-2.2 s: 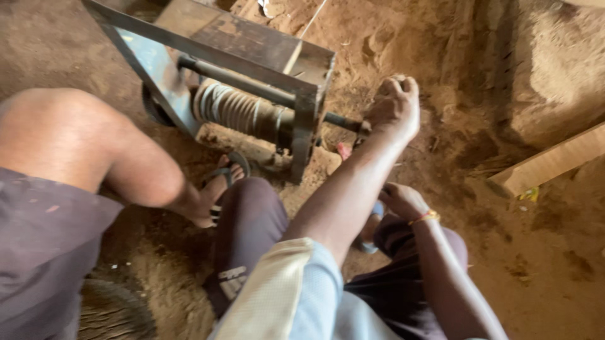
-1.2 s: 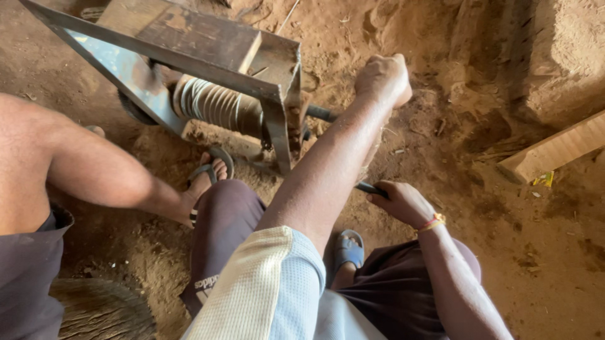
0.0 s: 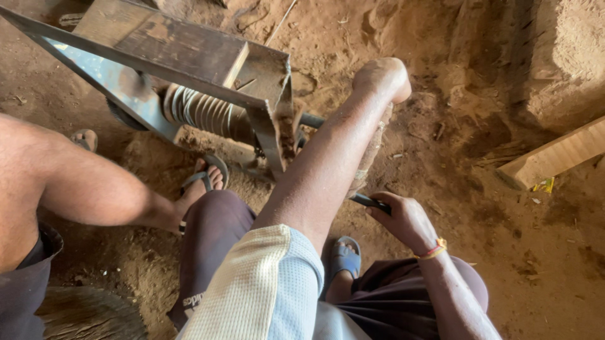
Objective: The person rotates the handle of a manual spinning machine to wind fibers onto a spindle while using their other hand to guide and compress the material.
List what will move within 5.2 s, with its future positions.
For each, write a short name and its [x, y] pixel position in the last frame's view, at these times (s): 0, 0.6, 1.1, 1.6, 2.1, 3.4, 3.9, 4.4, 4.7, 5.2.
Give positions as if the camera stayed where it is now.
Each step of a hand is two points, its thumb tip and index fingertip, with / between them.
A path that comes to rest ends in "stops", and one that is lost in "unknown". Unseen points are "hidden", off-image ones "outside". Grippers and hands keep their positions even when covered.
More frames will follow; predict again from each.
twine-wrapped wooden crank with metal handle: [372, 149] [376, 145] [375, 145] [375, 145] [375, 144] [368, 139] [356, 156] [355, 170] [359, 161] [368, 150]
left hand: [388, 96]/[387, 75] [389, 95]/[389, 79] [389, 94]/[387, 82] [389, 95]/[388, 85] [389, 94]/[387, 86] [384, 95]/[382, 94] [391, 99]/[382, 67] [377, 106]/[378, 78] [384, 96]/[381, 75] [390, 90]/[386, 73]
right hand: [368, 209]/[372, 197] [372, 210]/[376, 197] [374, 210]/[379, 194] [373, 210]/[380, 192] [373, 211]/[379, 193] [383, 212]/[399, 193] [377, 213]/[391, 200] [378, 215]/[392, 201] [381, 211]/[398, 194] [389, 202]/[411, 183]

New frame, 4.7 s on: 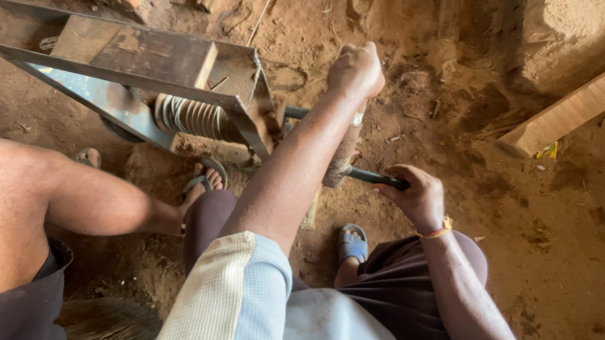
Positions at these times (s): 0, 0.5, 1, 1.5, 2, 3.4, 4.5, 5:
twine-wrapped wooden crank with metal handle: [348, 142] [356, 130] [362, 125] [362, 118] [358, 117] [349, 118] [345, 118] [343, 115]
left hand: [366, 74]/[361, 54] [371, 67]/[367, 51] [377, 66]/[372, 56] [377, 68]/[372, 63] [376, 67]/[370, 65] [339, 194]/[328, 155] [334, 192]/[329, 167] [330, 186]/[329, 170]
right hand: [374, 188]/[390, 169] [381, 178]/[401, 157] [408, 152]/[411, 149] [418, 140]/[418, 140] [435, 125]/[429, 125] [437, 96]/[428, 104] [435, 73]/[426, 83] [436, 64]/[426, 74]

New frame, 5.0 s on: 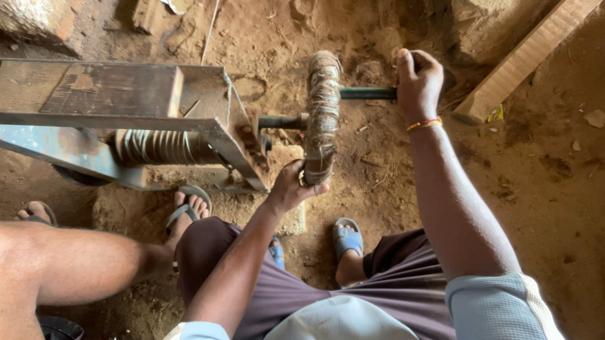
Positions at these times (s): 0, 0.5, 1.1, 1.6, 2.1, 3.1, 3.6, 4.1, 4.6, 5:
left hand: [326, 188]/[319, 172] [325, 186]/[319, 171] [321, 178]/[319, 172] [322, 179]/[319, 171] [324, 172]/[325, 166] [331, 188]/[330, 173] [332, 185]/[331, 167] [334, 187]/[333, 166] [321, 163]/[331, 163] [333, 178]/[328, 166]
right hand: [403, 51]/[395, 62] [403, 43]/[395, 56] [402, 33]/[395, 46] [403, 29]/[395, 43] [402, 27]/[395, 42] [401, 23]/[395, 37] [401, 23]/[395, 37] [400, 23]/[394, 37] [370, 46]/[377, 56] [346, 69]/[360, 61]

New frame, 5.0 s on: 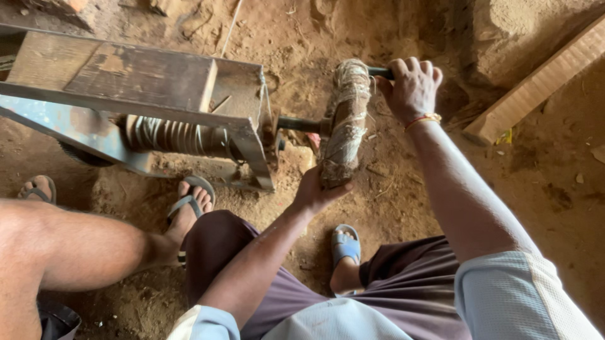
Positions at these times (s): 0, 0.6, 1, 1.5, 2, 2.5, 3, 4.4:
left hand: [352, 186]/[345, 172] [363, 177]/[354, 170] [356, 186]/[347, 160] [356, 191]/[346, 158] [360, 184]/[349, 170] [360, 188]/[350, 166] [361, 184]/[350, 168] [362, 176]/[349, 155]
right hand: [377, 78]/[391, 73] [383, 81]/[388, 83] [381, 80]/[387, 84] [382, 77]/[389, 84] [378, 82]/[384, 82] [379, 83]/[384, 80] [379, 82]/[384, 80] [379, 87]/[381, 94]

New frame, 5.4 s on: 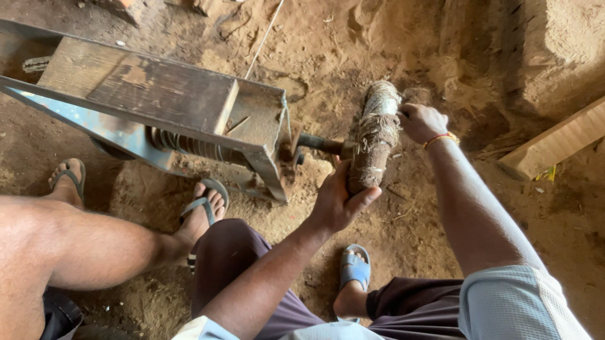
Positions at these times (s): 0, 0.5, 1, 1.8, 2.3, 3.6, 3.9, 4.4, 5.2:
twine-wrapped wooden crank with metal handle: [376, 135] [378, 136] [377, 135] [378, 136] [379, 137] [380, 133] [380, 131] [381, 131] [360, 195]
left hand: [377, 188]/[367, 169] [376, 188]/[368, 165] [377, 190]/[369, 164] [376, 189]/[369, 164] [377, 190]/[368, 163] [383, 185]/[359, 138] [385, 180]/[360, 133] [395, 162]/[366, 114] [386, 124]/[386, 79]
right hand: [396, 114]/[397, 113] [397, 114]/[397, 114] [399, 115]/[399, 115] [401, 116]/[400, 116] [403, 116]/[401, 116] [396, 125]/[399, 118] [394, 125]/[396, 120] [392, 133]/[393, 131] [374, 151]/[394, 135]

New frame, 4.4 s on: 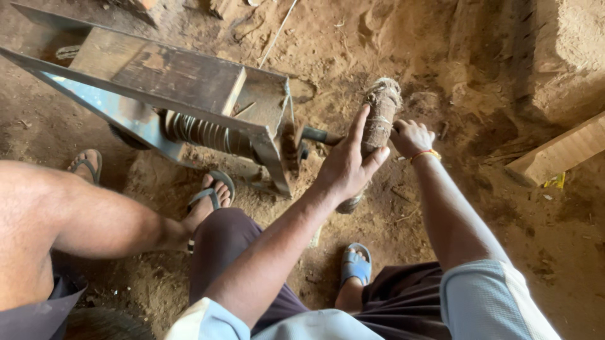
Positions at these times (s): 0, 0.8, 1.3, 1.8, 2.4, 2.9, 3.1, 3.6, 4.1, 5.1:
twine-wrapped wooden crank with metal handle: [378, 125] [357, 187] [364, 179] [369, 161] [368, 157] [366, 157] [369, 154] [369, 153] [365, 129] [368, 137]
left hand: [386, 149]/[361, 104] [381, 116]/[382, 73] [393, 106]/[389, 72] [393, 100]/[388, 78] [391, 97]/[384, 87] [389, 96]/[381, 92] [392, 97]/[383, 90] [395, 90]/[380, 82] [356, 249]/[329, 248] outside
right hand: [391, 129]/[393, 128] [373, 146]/[394, 131] [377, 155]/[391, 136] [372, 162]/[387, 145] [374, 164]/[387, 147] [372, 165]/[385, 149] [372, 166]/[385, 152] [373, 164]/[384, 161] [378, 164]/[385, 157] [374, 174]/[382, 167]

